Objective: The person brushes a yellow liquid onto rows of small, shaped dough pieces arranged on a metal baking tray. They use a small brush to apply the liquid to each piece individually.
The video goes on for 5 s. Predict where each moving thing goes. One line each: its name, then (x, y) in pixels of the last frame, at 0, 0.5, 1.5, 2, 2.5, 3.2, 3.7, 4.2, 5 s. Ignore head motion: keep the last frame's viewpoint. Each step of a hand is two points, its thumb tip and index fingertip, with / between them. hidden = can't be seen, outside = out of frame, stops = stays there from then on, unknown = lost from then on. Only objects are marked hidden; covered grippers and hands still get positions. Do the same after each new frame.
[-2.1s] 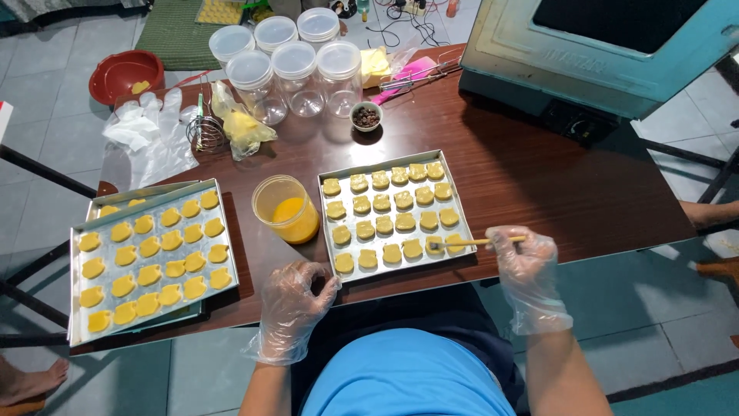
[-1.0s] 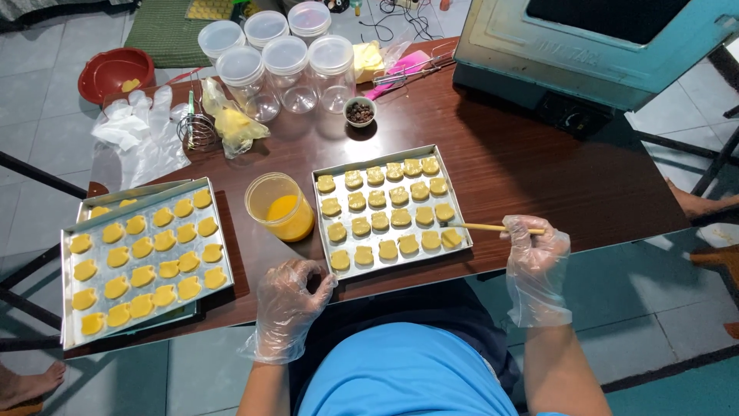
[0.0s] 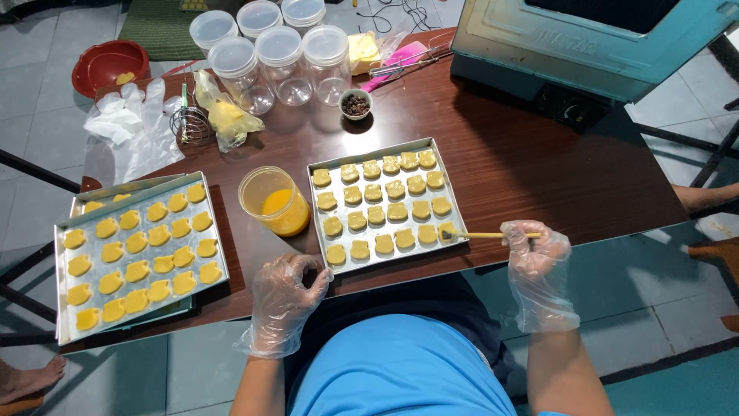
small wooden-handled brush: (492, 236) (504, 227) (499, 224) (495, 230) (496, 228) (495, 234) (484, 241) (491, 235) (456, 209)
right hand: (507, 219)/(508, 229) (522, 215)/(519, 225) (518, 216)/(516, 224) (512, 213)/(508, 225) (514, 217)/(512, 226) (506, 223)/(511, 238) (490, 234)/(490, 246) (503, 222)/(503, 236) (472, 193)/(470, 199)

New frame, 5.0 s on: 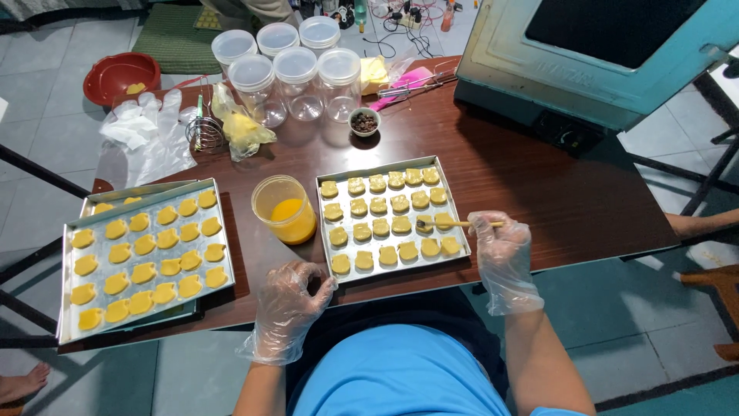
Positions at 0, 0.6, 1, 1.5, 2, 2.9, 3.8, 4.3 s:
small wooden-handled brush: (460, 224) (443, 197) (434, 170) (443, 155) (438, 161) (433, 162) (436, 165) (454, 163)
right hand: (475, 209)/(473, 215) (460, 189)/(453, 197) (449, 156)/(446, 169) (458, 136)/(458, 142) (448, 144)/(445, 154) (450, 147)/(445, 155) (457, 146)/(452, 154) (492, 145)/(481, 149)

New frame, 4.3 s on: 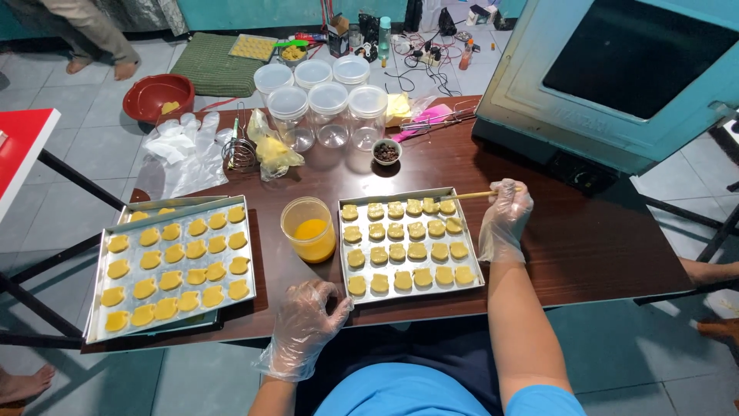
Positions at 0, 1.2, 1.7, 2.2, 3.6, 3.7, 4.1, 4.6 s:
small wooden-handled brush: (471, 195) (474, 192) (465, 197) (460, 194) (452, 196) (449, 197) stops
right hand: (508, 181)/(498, 184) (501, 179)/(492, 183) (488, 181)/(481, 185) (480, 182)/(474, 187) (470, 187)/(466, 191) (467, 189)/(463, 195) stops

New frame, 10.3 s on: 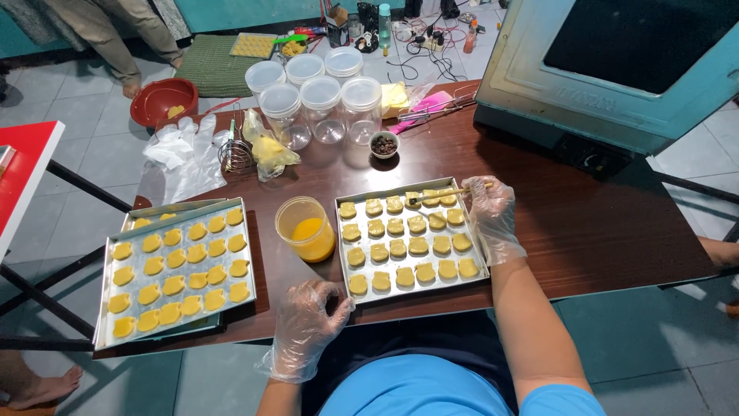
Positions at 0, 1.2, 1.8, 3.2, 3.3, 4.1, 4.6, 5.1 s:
small wooden-handled brush: (451, 193) (462, 187) (461, 187) (461, 187) (461, 188) (416, 191) (371, 205) (373, 207)
right hand: (473, 175)/(464, 185) (487, 174)/(479, 179) (485, 174)/(477, 179) (486, 174)/(479, 180) (486, 174)/(479, 180) (433, 194)/(425, 190) (373, 208)/(370, 203) (379, 206)/(373, 205)

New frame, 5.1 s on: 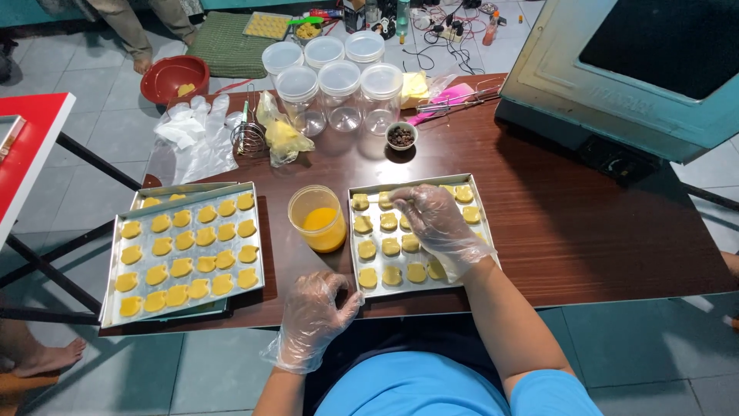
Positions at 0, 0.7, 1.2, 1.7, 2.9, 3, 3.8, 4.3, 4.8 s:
small wooden-handled brush: (388, 200) (392, 202) (393, 197) (399, 190) (391, 192) (389, 194) (398, 193) (407, 201) (392, 223)
right hand: (395, 200)/(389, 199) (400, 198)/(394, 202) (406, 193)/(399, 194) (410, 189)/(403, 194) (404, 193)/(395, 196) (401, 194)/(393, 194) (412, 190)/(403, 193) (419, 197)/(409, 198) (401, 221)/(396, 225)

